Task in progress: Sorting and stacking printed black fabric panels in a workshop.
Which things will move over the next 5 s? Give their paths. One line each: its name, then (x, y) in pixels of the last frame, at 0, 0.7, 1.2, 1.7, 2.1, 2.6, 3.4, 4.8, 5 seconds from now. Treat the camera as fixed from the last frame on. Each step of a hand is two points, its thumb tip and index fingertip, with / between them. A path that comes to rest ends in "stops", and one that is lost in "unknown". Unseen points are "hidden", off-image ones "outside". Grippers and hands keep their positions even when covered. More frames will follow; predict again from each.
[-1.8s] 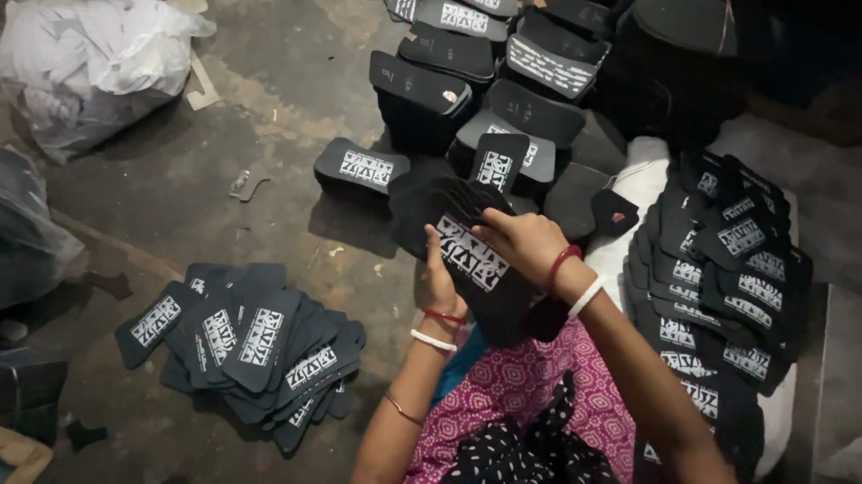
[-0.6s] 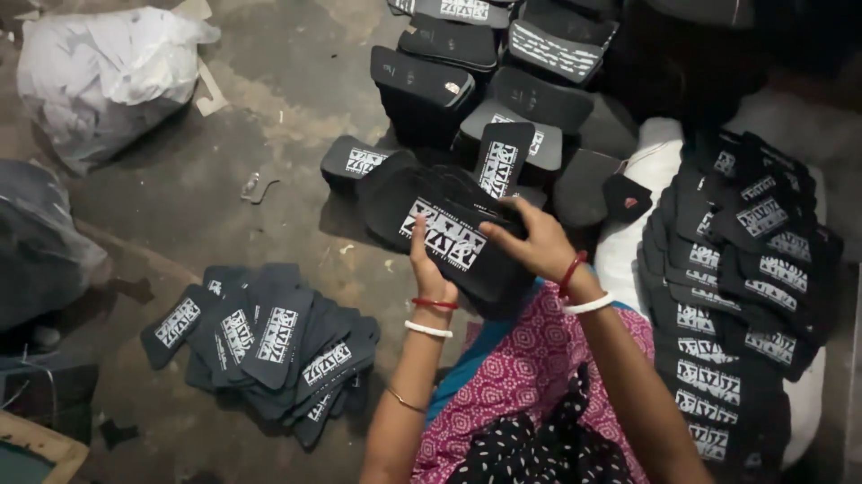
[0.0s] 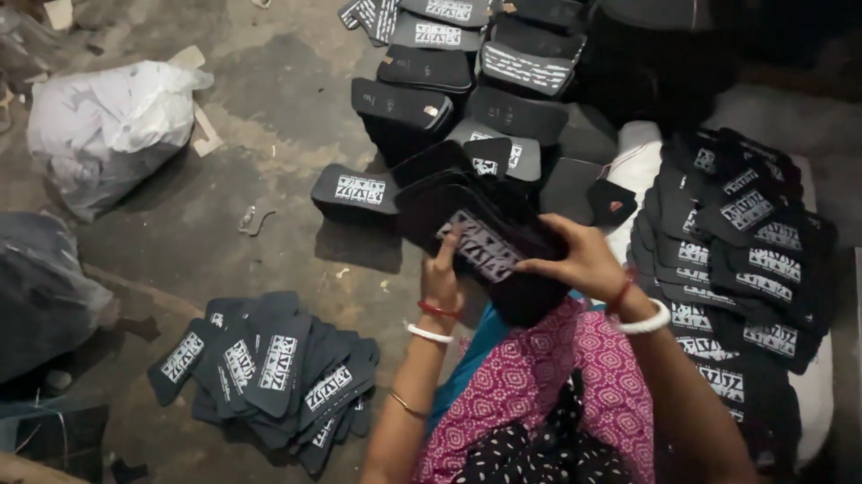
stack of printed black fabric panels: (481, 239) (507, 317) (537, 320) (553, 322) (546, 318) (540, 321) (589, 254) (412, 336) (410, 335)
left hand: (446, 233)/(453, 218) (469, 327)/(477, 273) (493, 333)/(499, 290) (516, 321)/(504, 278) (494, 324)/(502, 287) (498, 318)/(508, 281) (545, 258)/(529, 220) (398, 342)/(405, 324) (419, 338)/(413, 330)
right hand: (526, 268)/(533, 222) (564, 353)/(550, 304) (577, 366)/(587, 299) (583, 337)/(595, 300) (585, 358)/(605, 289) (520, 358)/(527, 275) (581, 272)/(590, 248) (439, 306)/(436, 288) (431, 309)/(425, 290)

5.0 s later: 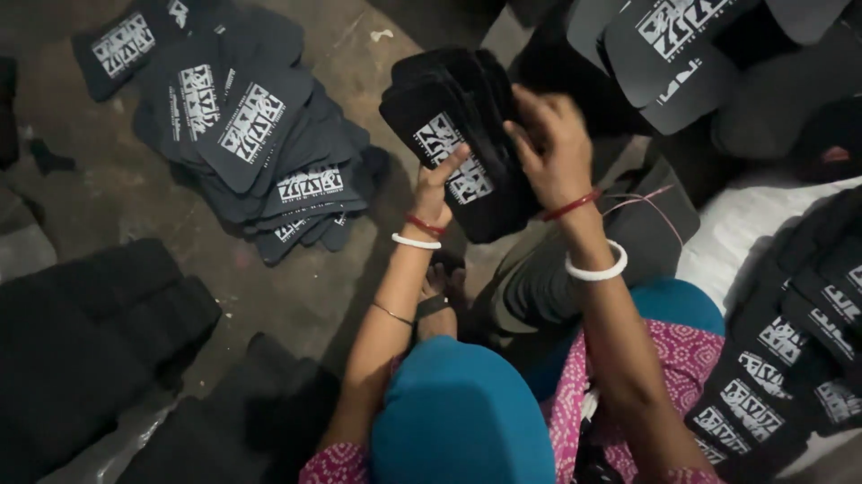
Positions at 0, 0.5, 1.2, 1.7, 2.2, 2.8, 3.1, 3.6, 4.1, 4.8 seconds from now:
stack of printed black fabric panels: (458, 145) (472, 127) (473, 113) (472, 120) (470, 120) (457, 114) (466, 123) (463, 128) (461, 127) (459, 120)
left hand: (463, 153)/(460, 139) (430, 132)/(458, 123) (398, 137)/(434, 112) (394, 140)/(429, 118) (389, 141)/(441, 115) (381, 139)/(420, 116) (390, 143)/(416, 117) (376, 148)/(413, 118) (381, 146)/(418, 117) (409, 140)/(431, 123)
right hand: (508, 131)/(517, 100) (484, 153)/(512, 116) (498, 158)/(503, 113) (472, 165)/(483, 128) (482, 161)/(494, 132) (487, 166)/(500, 113) (485, 144)/(493, 111) (471, 181)/(466, 140) (451, 208)/(452, 163) (479, 175)/(489, 113)

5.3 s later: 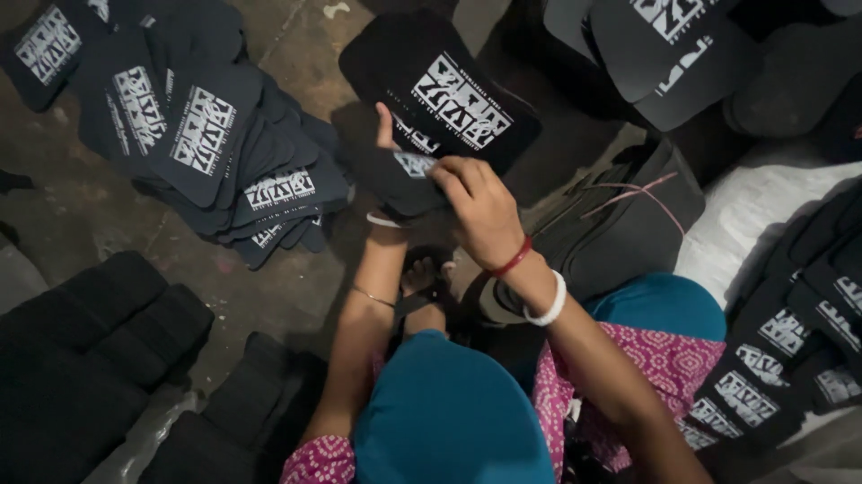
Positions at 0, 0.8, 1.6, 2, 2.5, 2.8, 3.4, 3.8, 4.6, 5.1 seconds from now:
stack of printed black fabric panels: (438, 114) (434, 106) (428, 119) (445, 128) (434, 152) (405, 153) (410, 142) (446, 154) (404, 158) (409, 130)
left hand: (387, 112)/(417, 93) (393, 129)/(414, 109) (415, 143)/(429, 124) (417, 148)/(428, 134) (430, 155)/(435, 146) (396, 149)/(396, 133) (406, 154)/(388, 123) (410, 138)/(423, 139) (381, 145)/(415, 135) (383, 145)/(302, 87)
right hand: (458, 192)/(438, 159) (469, 180)/(473, 119) (478, 178)/(470, 143) (495, 192)/(483, 140) (480, 204)/(462, 176) (450, 236)/(424, 195) (459, 232)/(429, 175) (474, 203)/(486, 160) (414, 204)/(442, 116) (461, 142)/(447, 107)

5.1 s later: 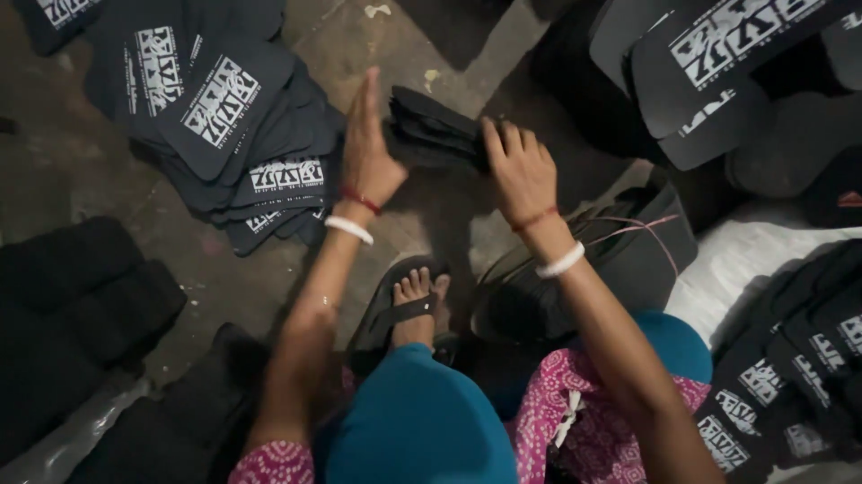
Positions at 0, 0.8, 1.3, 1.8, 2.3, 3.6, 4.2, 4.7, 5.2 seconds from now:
stack of printed black fabric panels: (447, 132) (482, 133) (472, 135) (466, 138) (470, 121) (485, 120) (480, 126) (488, 125) (487, 124)
left hand: (417, 141)/(358, 68) (458, 150)/(450, 85) (440, 147)/(444, 101) (465, 144)/(484, 109) (454, 117)/(465, 76) (492, 119)/(523, 82) (491, 128)/(520, 86) (449, 144)/(441, 75) (434, 126)/(445, 90)
right hand: (493, 153)/(490, 117) (506, 173)/(535, 126) (503, 132)/(508, 125) (490, 135)/(498, 121) (478, 168)/(502, 99) (533, 163)/(566, 122) (512, 162)/(552, 127) (518, 165)/(532, 131) (528, 160)/(535, 133)

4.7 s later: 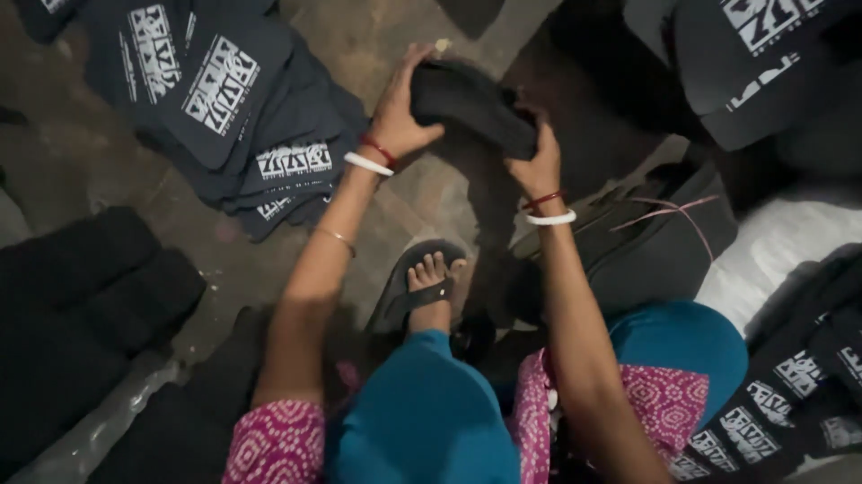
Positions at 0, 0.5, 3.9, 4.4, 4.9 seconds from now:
stack of printed black fabric panels: (474, 105) (474, 103) outside outside outside
left hand: (434, 127)/(419, 52) (416, 109)/(424, 69) outside outside outside

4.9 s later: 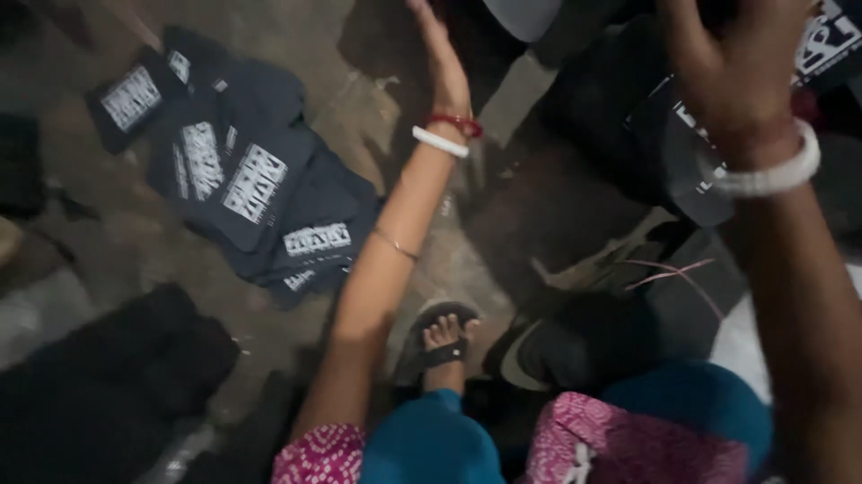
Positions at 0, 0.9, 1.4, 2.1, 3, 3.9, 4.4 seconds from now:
left hand: (455, 43)/(426, 13) (537, 176)/(547, 167) (587, 336)/(580, 311) outside outside outside outside
right hand: (675, 12)/outside (786, 384)/(823, 403) (825, 376)/outside (853, 416)/outside (701, 453)/(698, 454) (801, 430)/(822, 415) (688, 407)/(721, 399)

